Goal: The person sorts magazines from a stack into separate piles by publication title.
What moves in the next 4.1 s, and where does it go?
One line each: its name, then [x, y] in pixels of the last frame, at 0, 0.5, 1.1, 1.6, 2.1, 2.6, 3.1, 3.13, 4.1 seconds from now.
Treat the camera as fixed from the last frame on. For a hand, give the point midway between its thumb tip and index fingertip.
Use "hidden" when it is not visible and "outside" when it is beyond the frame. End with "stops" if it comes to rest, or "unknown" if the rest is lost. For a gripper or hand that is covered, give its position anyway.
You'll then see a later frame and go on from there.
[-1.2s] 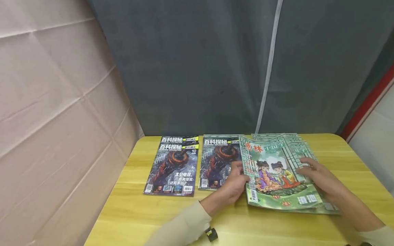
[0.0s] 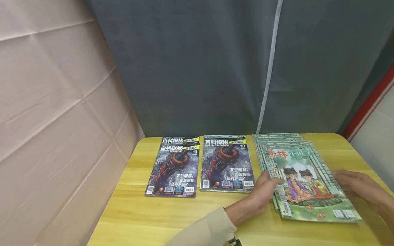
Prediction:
dark science magazine with yellow label: [227, 163] [227, 163] [227, 163] [227, 163] [227, 163] [227, 163] [230, 164] [230, 164] [212, 168]
left hand: [277, 176] [269, 174] [221, 153] [199, 155] [202, 158] [204, 158] [206, 156] [207, 156] [187, 160]

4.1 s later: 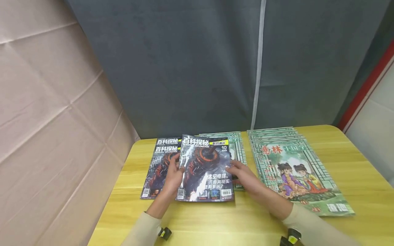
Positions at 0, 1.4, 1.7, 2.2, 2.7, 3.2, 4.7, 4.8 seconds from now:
dark science magazine with yellow label: [206, 168] [166, 184] [166, 185] [169, 185] [165, 185] stops
green magazine with two cartoon girls: [223, 159] [223, 159] [223, 159] [223, 159] [223, 159] [222, 161] [226, 168] [228, 168]
left hand: [181, 161] [151, 175] [151, 176] [158, 167] [190, 161] [198, 160] [205, 160] [206, 160]
right hand: [228, 166] [188, 182] [189, 182] [210, 168] [240, 156] [244, 159] [245, 157] [249, 156]

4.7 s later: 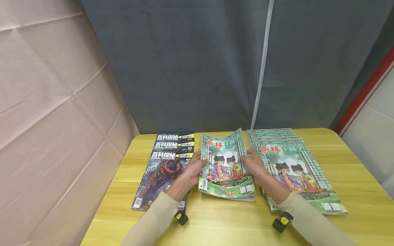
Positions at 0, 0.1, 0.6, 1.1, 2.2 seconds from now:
green magazine with two cartoon girls: [225, 165] [228, 165] [233, 158] [250, 164] [299, 180]
left hand: [205, 156] [206, 157] [206, 150] [223, 157] [270, 174]
right hand: [245, 155] [248, 154] [258, 148] [276, 153] [316, 161]

